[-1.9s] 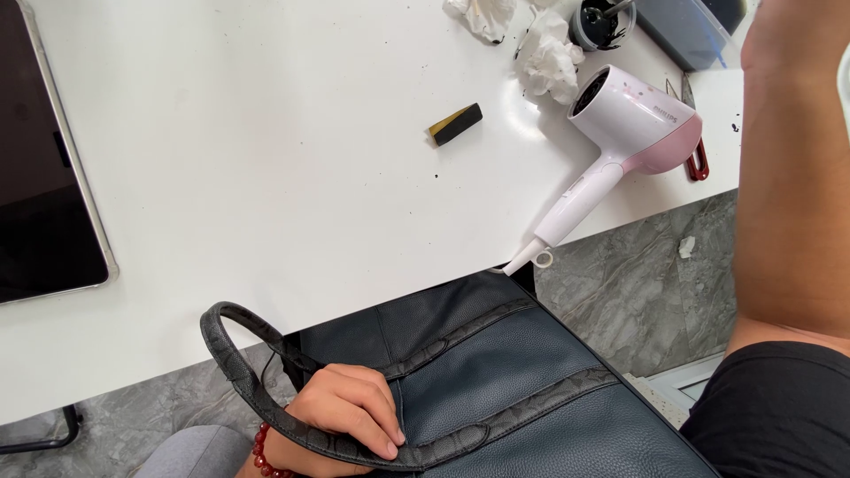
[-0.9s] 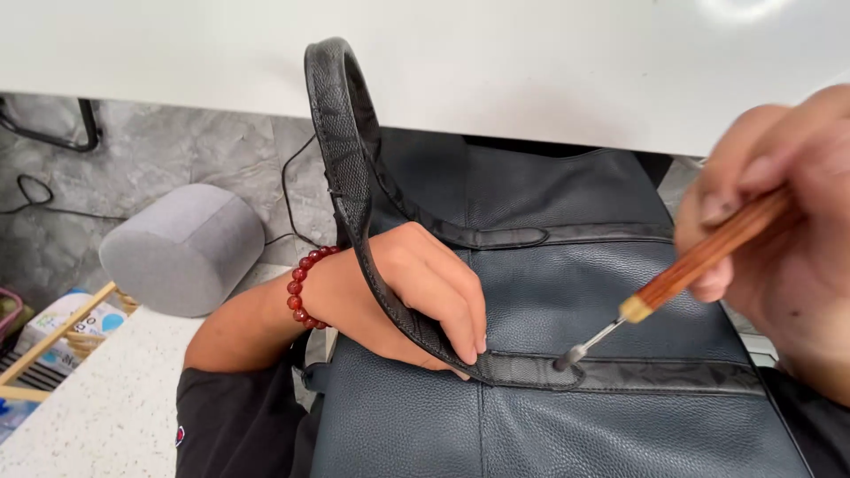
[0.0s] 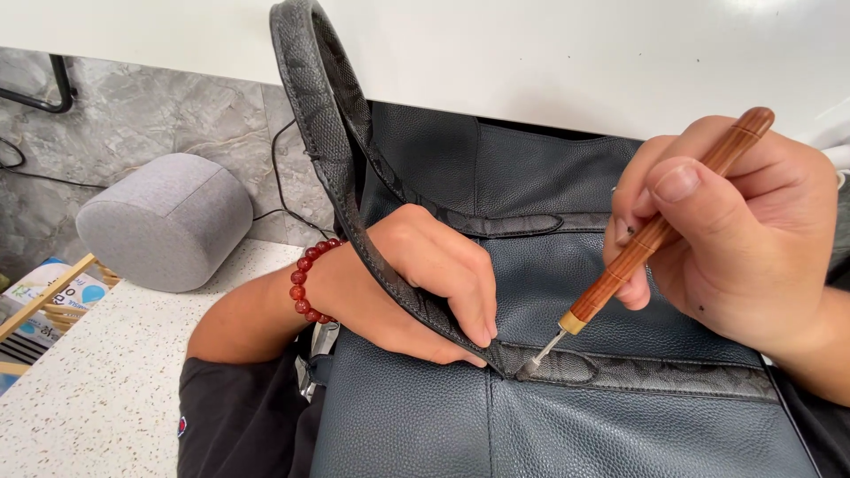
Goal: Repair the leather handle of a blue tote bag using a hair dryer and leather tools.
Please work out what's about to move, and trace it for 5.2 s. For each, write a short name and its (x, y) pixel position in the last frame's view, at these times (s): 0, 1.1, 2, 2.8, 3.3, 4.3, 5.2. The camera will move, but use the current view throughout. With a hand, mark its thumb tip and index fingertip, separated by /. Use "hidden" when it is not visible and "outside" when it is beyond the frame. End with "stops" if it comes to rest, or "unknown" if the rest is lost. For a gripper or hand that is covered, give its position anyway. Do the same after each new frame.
wooden-handled edge paint roller pen: (651, 239) (630, 246) (645, 248) (641, 249) (649, 250) (652, 252) (649, 261)
right hand: (675, 168)/(654, 206) (651, 184)/(632, 216) (666, 183)/(643, 216) (662, 190)/(636, 218) (667, 191)/(642, 221) (671, 196)/(644, 223) (675, 207)/(645, 231)

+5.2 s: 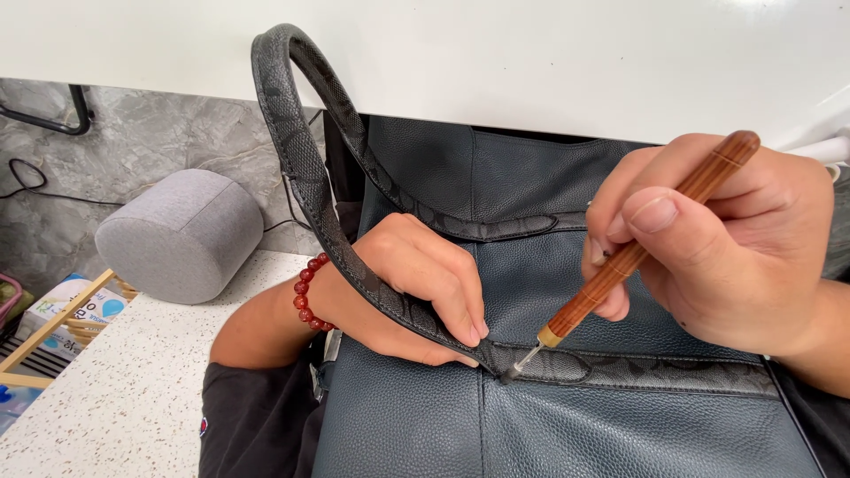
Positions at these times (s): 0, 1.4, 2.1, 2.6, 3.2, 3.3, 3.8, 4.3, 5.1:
wooden-handled edge paint roller pen: (631, 255) (651, 256) (651, 259) (661, 258) (659, 260) (662, 260) (669, 262) (665, 263) (676, 262)
right hand: (653, 200)/(627, 225) (667, 196)/(641, 230) (663, 201)/(639, 233) (673, 194)/(650, 231) (668, 198)/(650, 235) (667, 199)/(649, 236) (674, 198)/(656, 241) (669, 199)/(652, 240) (680, 195)/(659, 240)

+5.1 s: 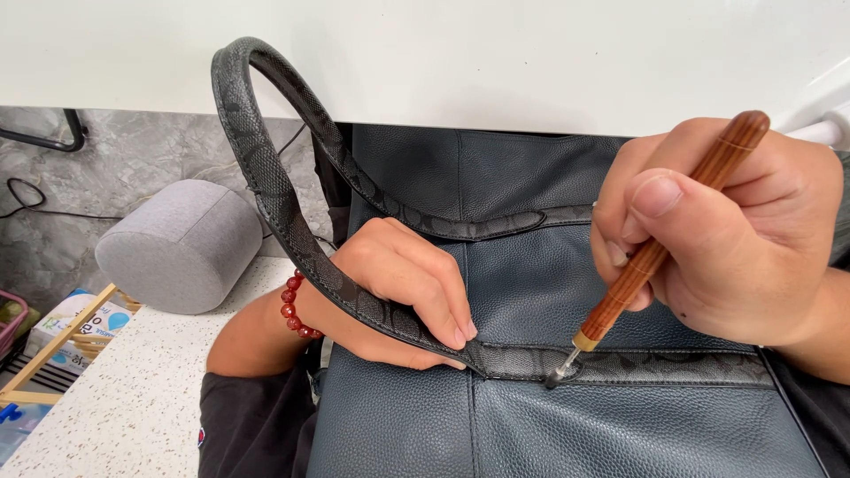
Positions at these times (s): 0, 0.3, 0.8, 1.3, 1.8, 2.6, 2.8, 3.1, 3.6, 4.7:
wooden-handled edge paint roller pen: (656, 248) (646, 250) (651, 252) (639, 251) (655, 246) (642, 250) (634, 253) (636, 254) (642, 260) (662, 255)
right hand: (655, 180)/(639, 227) (644, 183)/(632, 225) (649, 181)/(637, 229) (640, 185)/(627, 227) (658, 175)/(640, 223) (645, 183)/(628, 226) (638, 187)/(623, 228) (642, 193)/(622, 228) (650, 202)/(626, 240) (665, 186)/(643, 235)

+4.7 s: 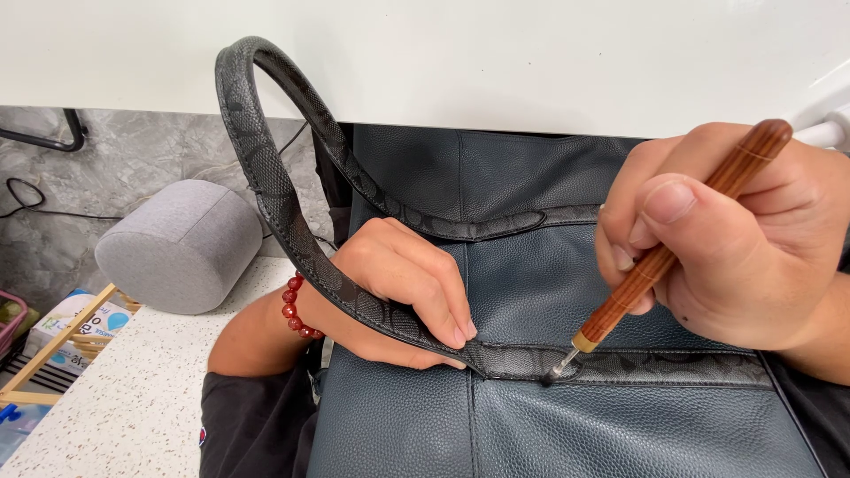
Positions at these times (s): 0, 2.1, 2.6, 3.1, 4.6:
wooden-handled edge paint roller pen: (665, 252) hidden hidden (749, 318) (691, 349)
blue leather tote bag with dark handles: (531, 312) (534, 299) (543, 302) (525, 294) (522, 289)
left hand: (451, 366)/(450, 344) (422, 337)/(411, 320) (423, 343)/(414, 327) (441, 349)/(442, 331) (446, 348)/(448, 327)

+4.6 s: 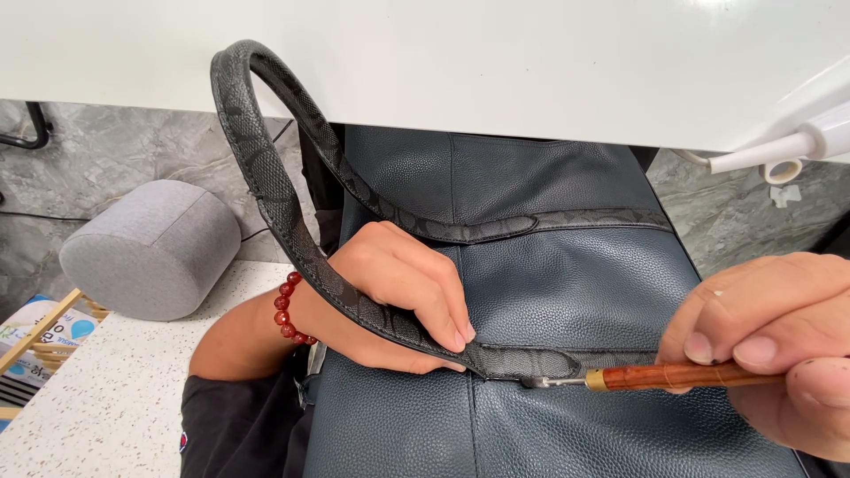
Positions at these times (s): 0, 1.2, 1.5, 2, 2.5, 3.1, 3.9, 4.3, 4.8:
wooden-handled edge paint roller pen: (684, 377) (696, 382) (689, 383) (699, 383) (705, 381) (703, 381) (693, 383) (701, 380) (691, 378)
right hand: (813, 358)/(759, 348) (836, 369)/(772, 356) (822, 372)/(755, 358) (829, 360)/(775, 352) (827, 357)/(774, 350) (822, 353)/(767, 349) (809, 354)/(757, 355) (823, 350)/(769, 350) (810, 346)/(755, 349)

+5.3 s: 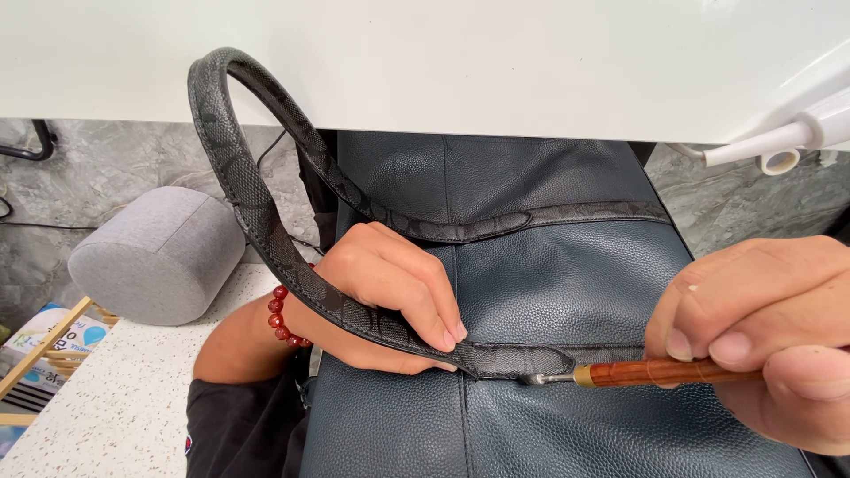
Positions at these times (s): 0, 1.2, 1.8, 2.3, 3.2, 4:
wooden-handled edge paint roller pen: (675, 373) (692, 375) (702, 371) (694, 371) (674, 375) (693, 379)
right hand: (796, 344)/(735, 344) (803, 338)/(756, 340) (817, 336)/(771, 339) (807, 332)/(755, 336) (794, 347)/(733, 347) (824, 348)/(763, 345)

